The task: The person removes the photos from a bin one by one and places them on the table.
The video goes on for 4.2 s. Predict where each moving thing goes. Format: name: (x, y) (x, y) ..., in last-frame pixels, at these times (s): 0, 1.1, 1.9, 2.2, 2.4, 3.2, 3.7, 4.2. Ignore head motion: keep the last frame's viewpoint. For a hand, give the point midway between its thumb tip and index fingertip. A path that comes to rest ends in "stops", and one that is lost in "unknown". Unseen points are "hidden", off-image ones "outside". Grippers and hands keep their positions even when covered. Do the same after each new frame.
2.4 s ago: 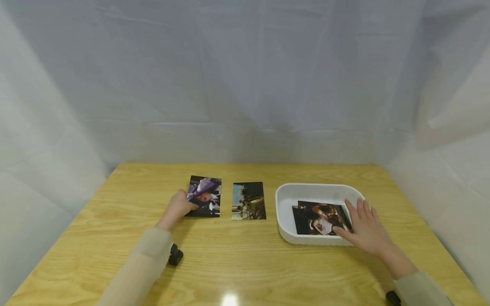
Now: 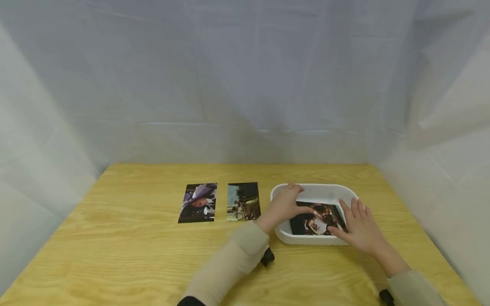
left hand: (300, 198) (298, 219) (297, 220) (296, 219) (295, 218) (296, 208) (294, 196) unknown

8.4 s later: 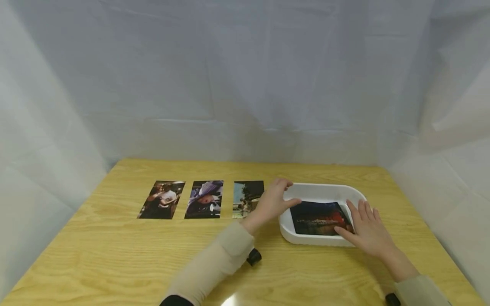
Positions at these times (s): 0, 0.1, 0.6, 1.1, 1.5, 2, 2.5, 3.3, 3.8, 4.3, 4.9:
dark photo of a ship at dusk: (321, 218) (321, 218) (321, 218) (321, 219) (321, 219) (320, 217) (307, 204) (255, 230) (245, 254) stops

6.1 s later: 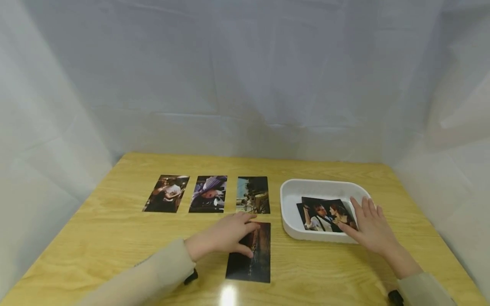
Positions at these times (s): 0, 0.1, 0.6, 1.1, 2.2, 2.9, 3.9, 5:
photo of a man in suspenders and a woman: (326, 215) (326, 215) (326, 215) (327, 216) (326, 213) (309, 189) (209, 233) (199, 250)
left hand: (252, 237) (259, 227) (302, 197) (314, 212) (309, 208) (289, 178) (188, 236) (177, 254)

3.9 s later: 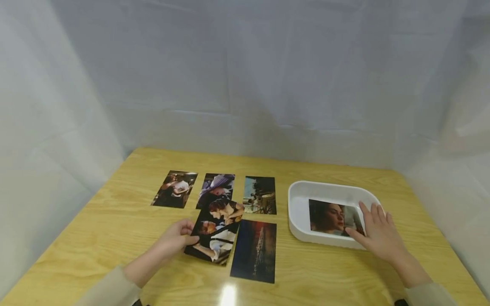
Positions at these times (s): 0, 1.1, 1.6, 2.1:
photo of a man in suspenders and a woman: (215, 230) (205, 246) stops
left hand: (194, 232) (183, 249) (182, 249) (216, 215)

